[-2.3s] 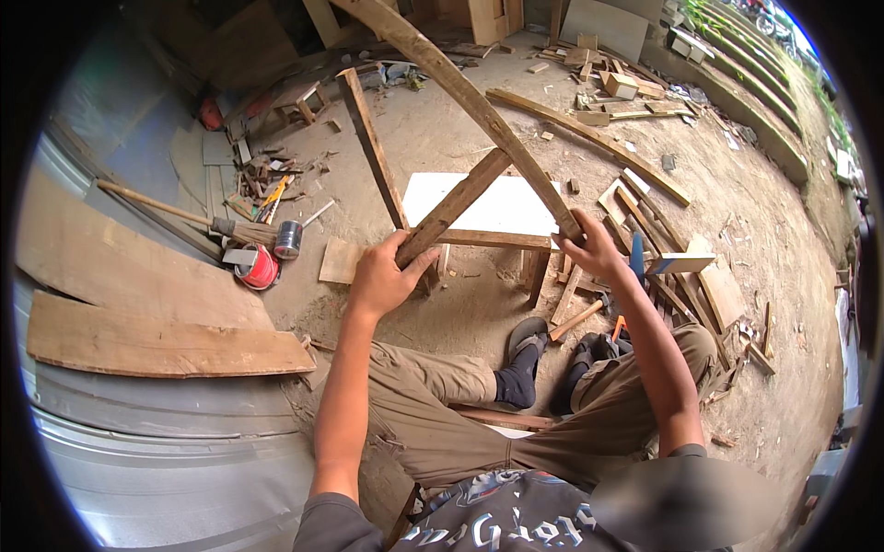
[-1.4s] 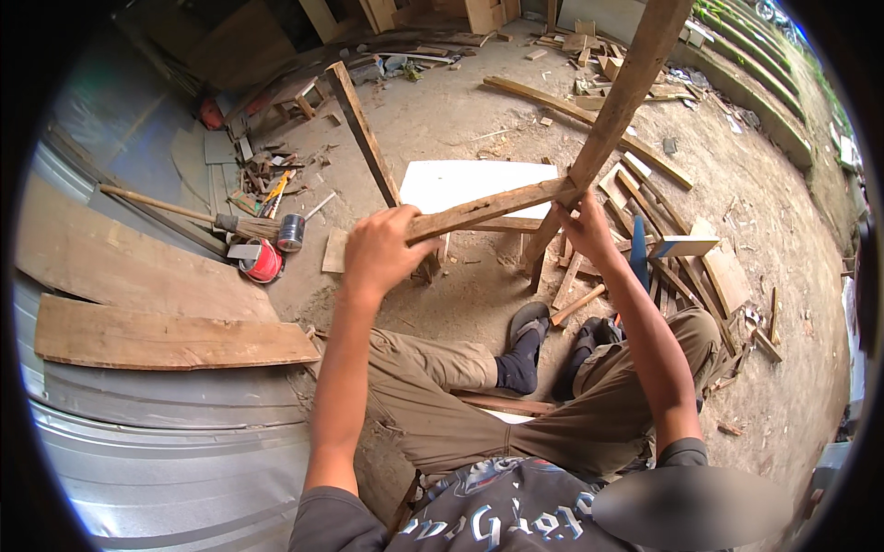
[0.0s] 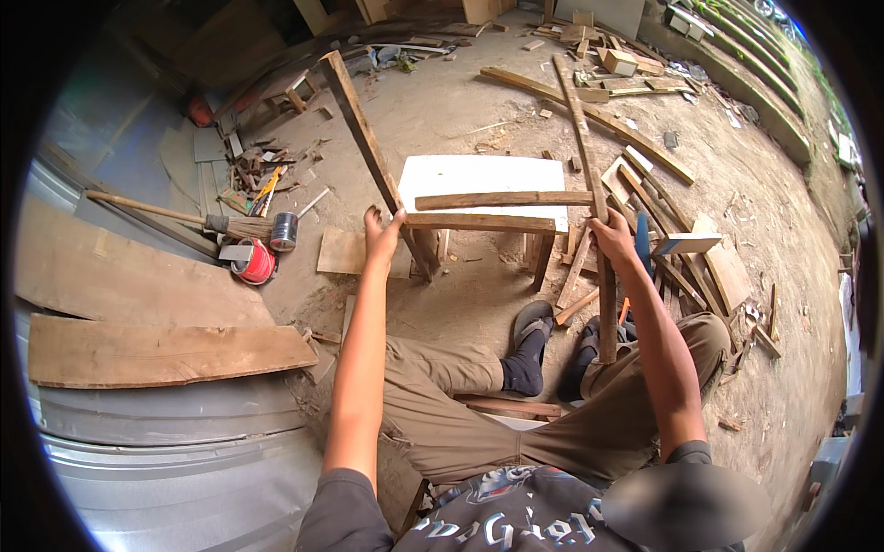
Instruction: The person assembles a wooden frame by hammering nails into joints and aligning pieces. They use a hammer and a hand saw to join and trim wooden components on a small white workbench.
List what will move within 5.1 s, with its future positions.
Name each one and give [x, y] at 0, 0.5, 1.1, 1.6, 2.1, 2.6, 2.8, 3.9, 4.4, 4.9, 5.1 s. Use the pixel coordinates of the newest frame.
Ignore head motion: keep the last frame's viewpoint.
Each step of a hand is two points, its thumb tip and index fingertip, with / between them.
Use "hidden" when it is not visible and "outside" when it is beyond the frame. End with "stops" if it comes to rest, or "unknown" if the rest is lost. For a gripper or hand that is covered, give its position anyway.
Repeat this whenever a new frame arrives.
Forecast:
T-shaped wooden frame piece: [597, 197] [597, 177] [564, 169] [596, 172] [599, 185] [591, 195] [583, 192] [617, 198] [596, 180] [545, 196] [526, 206]
h-shaped wooden frame with short leg: [402, 218] [341, 245] [248, 296] [242, 249] [362, 186] [383, 220] [384, 222] [396, 203] [310, 257] [330, 292] [326, 297]
left hand: [394, 212]/[371, 208] [338, 224]/[331, 224] [227, 265]/[224, 268] [217, 212]/[212, 219] [356, 153]/[346, 158] [385, 201]/[371, 205] [386, 205]/[370, 207] [404, 204]/[392, 192] [283, 240]/[278, 245] [299, 286]/[304, 304] [309, 284]/[317, 297]
right hand: [584, 219]/[584, 217] [587, 197]/[588, 201] [557, 190]/[561, 192] [582, 193]/[586, 194] [587, 206]/[593, 200] [581, 216]/[588, 208] [572, 215]/[580, 206] [603, 214]/[607, 215] [577, 198]/[582, 200] [536, 227]/[539, 218] [521, 235]/[526, 220]

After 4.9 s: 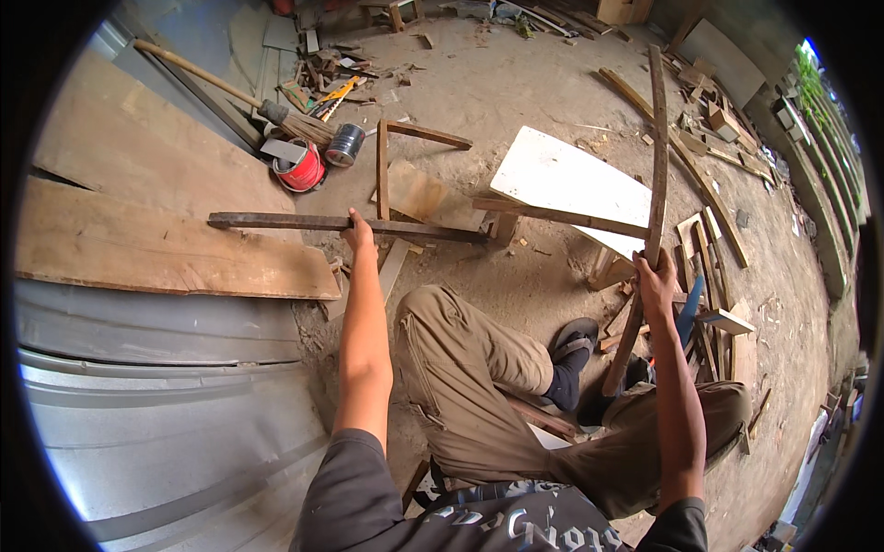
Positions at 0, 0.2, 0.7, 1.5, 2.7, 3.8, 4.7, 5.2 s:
T-shaped wooden frame piece: [655, 232] [636, 233] [622, 227] [604, 232] [624, 236] [615, 239] [634, 238] [644, 240]
long dark wooden stick: [710, 283] [710, 283] [710, 283] [710, 283] [710, 283] [734, 324] [785, 377] [786, 463]
left hand: [350, 210]/[344, 230] [363, 212]/[363, 227] [586, 250]/[570, 233] [595, 265]/[574, 273] [614, 274]/[607, 271] [614, 271]/[607, 269] [625, 271]/[615, 270] [613, 298]/[605, 299]
right hand: [636, 257]/[639, 248] [622, 258]/[629, 244] [613, 257]/[620, 233] [703, 347]/[705, 352] [686, 364]/[689, 368] [711, 350]/[721, 352] [755, 390]/[755, 402] [760, 480]/[763, 491]

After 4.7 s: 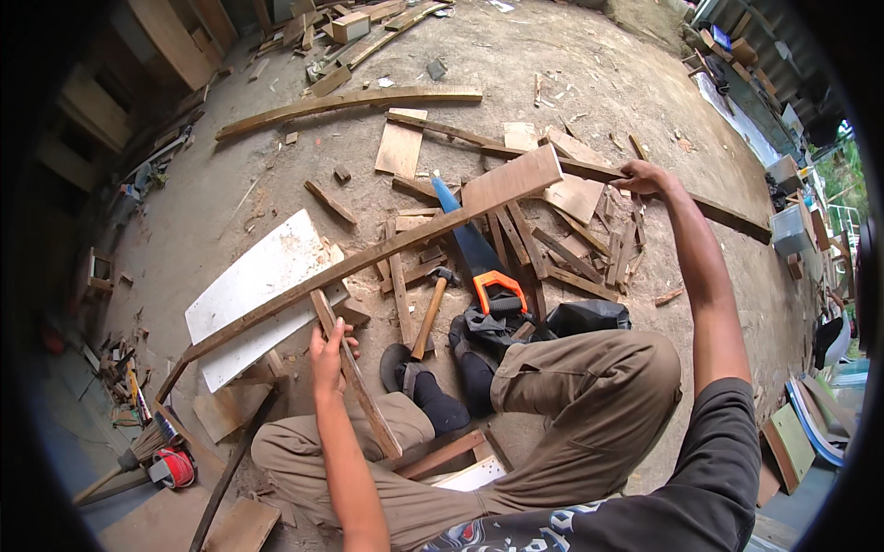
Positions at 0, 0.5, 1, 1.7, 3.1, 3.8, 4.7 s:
T-shaped wooden frame piece: [315, 283] [314, 288] [312, 300] [313, 296] [163, 351] [182, 332] [183, 338]
long dark wooden stick: [615, 177] [707, 239] [629, 266] [570, 294] [364, 180] [436, 245] [406, 326]
left hand: [337, 320]/[338, 321] [355, 352]/[359, 351] [349, 366]/[355, 364] [359, 374]/[364, 370] [230, 383]/[248, 381] [221, 352]/[232, 356] [335, 383]/[310, 367]
right hand: [611, 186]/[626, 189] [720, 252]/[736, 252] [654, 268]/[663, 245] [579, 295]/[583, 277] [519, 257]/[529, 232] [497, 261]/[516, 232] [467, 305]/[475, 267]

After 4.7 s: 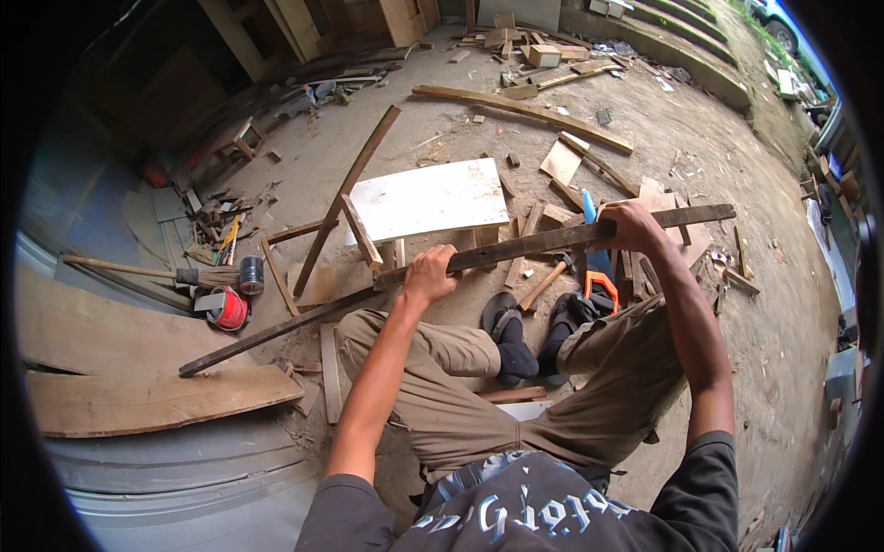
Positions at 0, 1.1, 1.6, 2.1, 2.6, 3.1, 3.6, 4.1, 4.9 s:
long dark wooden stick: [552, 239] [524, 237] [491, 276] [485, 270] [452, 277] [449, 281] [450, 273] [455, 252] [444, 244]
claw hammer with wooden handle: [544, 284] [544, 284] [544, 284] [569, 278] [581, 289] [577, 196] [577, 175] [554, 284] [542, 290]
left hand: [466, 274]/[452, 255] [371, 249]/[382, 259] [368, 290]/[381, 302] [338, 286]/[360, 296] [300, 298]/[318, 309] [316, 301]/[340, 309] [318, 290]/[343, 299] [315, 272]/[337, 269] [337, 228]/[340, 236]
right hand: [593, 248]/[606, 228] [583, 239]/[589, 218] [540, 296]/[550, 301] [560, 297]/[564, 310] [572, 303]/[571, 319] [575, 276]/[556, 277] [583, 256]/[562, 273] [550, 310]/[547, 335] [540, 301]/[554, 291]

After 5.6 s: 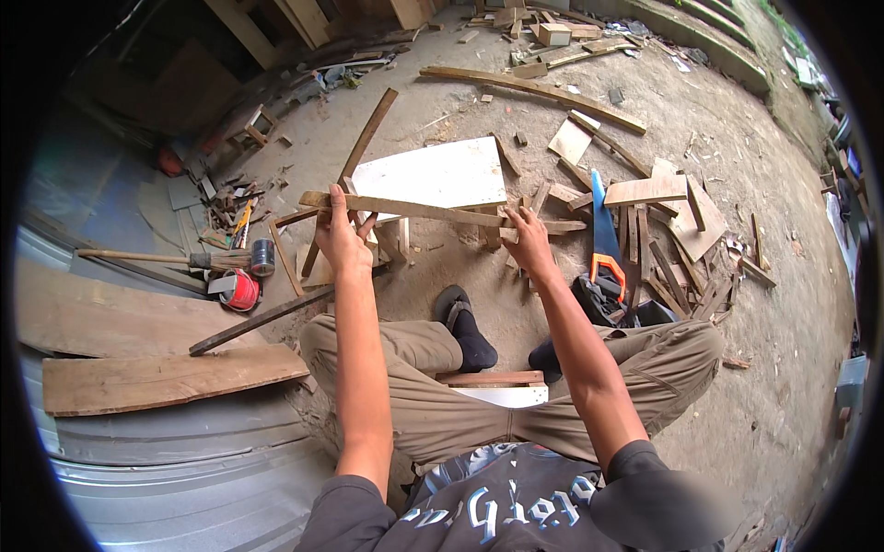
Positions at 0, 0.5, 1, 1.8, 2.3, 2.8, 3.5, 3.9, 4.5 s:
long dark wooden stick: [439, 213] [417, 169] [477, 58] [533, 82] [557, 90] [559, 106] [512, 250] [520, 243] [544, 233]
claw hammer with wooden handle: [529, 276] [529, 276] [529, 276] [529, 276] [529, 276] [529, 276] [548, 290] [574, 271] [574, 271]
black plastic bag: [652, 315] [652, 315] [652, 315] [652, 315] [652, 315] [652, 315] [652, 315] [652, 315] [676, 345]
left hand: [337, 187]/[342, 196] [351, 167]/[357, 169] [465, 211]/[463, 206] [491, 213]/[488, 215] [505, 218]/[501, 216] [484, 199]/[478, 200] [462, 279]/[447, 267] [471, 274]/[454, 263] [486, 263]/[470, 252]
right hand: [501, 241]/[508, 209] [508, 215]/[510, 200] [501, 146]/[518, 146] [502, 138]/[517, 144] [513, 147]/[524, 147] [533, 158]/[541, 153] [561, 322]/[571, 313] [613, 291]/[629, 282] [661, 326]/[670, 327]

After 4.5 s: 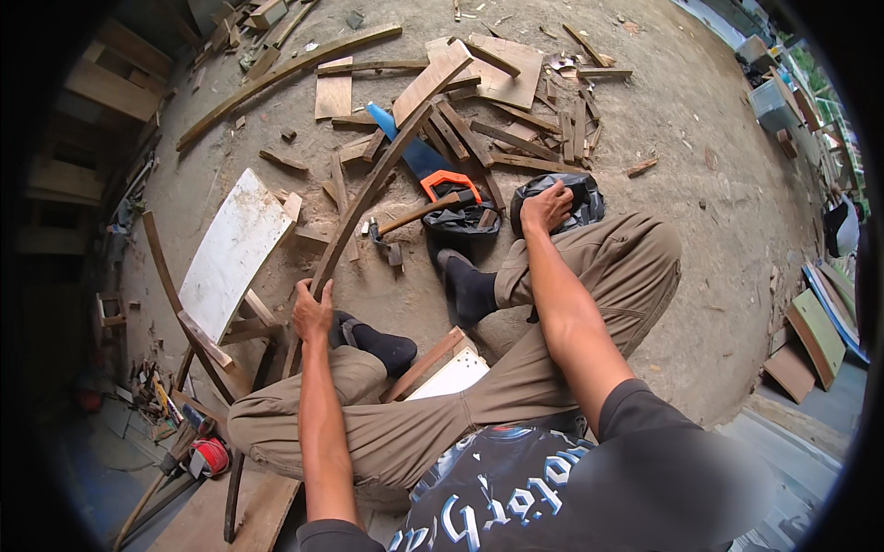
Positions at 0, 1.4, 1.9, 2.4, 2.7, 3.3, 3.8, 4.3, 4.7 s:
long dark wooden stick: [356, 210] [333, 279] [341, 273] [312, 304] [325, 311] [379, 305] [400, 288] [386, 280] [380, 276]
claw hammer with wooden handle: [412, 217] [408, 228] [437, 214] [411, 183] [375, 189] [379, 218] [386, 226] [367, 198] [374, 208]
black plastic bag: [566, 201] [540, 200] stops
left hand: [329, 282]/[311, 283] [327, 306]/[306, 301] [329, 303]/[314, 295] [303, 332]/[288, 322] [318, 338]/[303, 327] [359, 283]/[349, 278] [399, 306]/[393, 294] [391, 287]/[387, 273] [382, 274]/[373, 277]
right hand: [539, 194]/[549, 187] [443, 229]/[447, 218] [463, 210]/[473, 193] [432, 176]/[437, 175] [399, 184]/[407, 185] [406, 206]/[419, 206] [423, 232]/[430, 217] [396, 198]/[407, 199] [399, 214]/[416, 209]

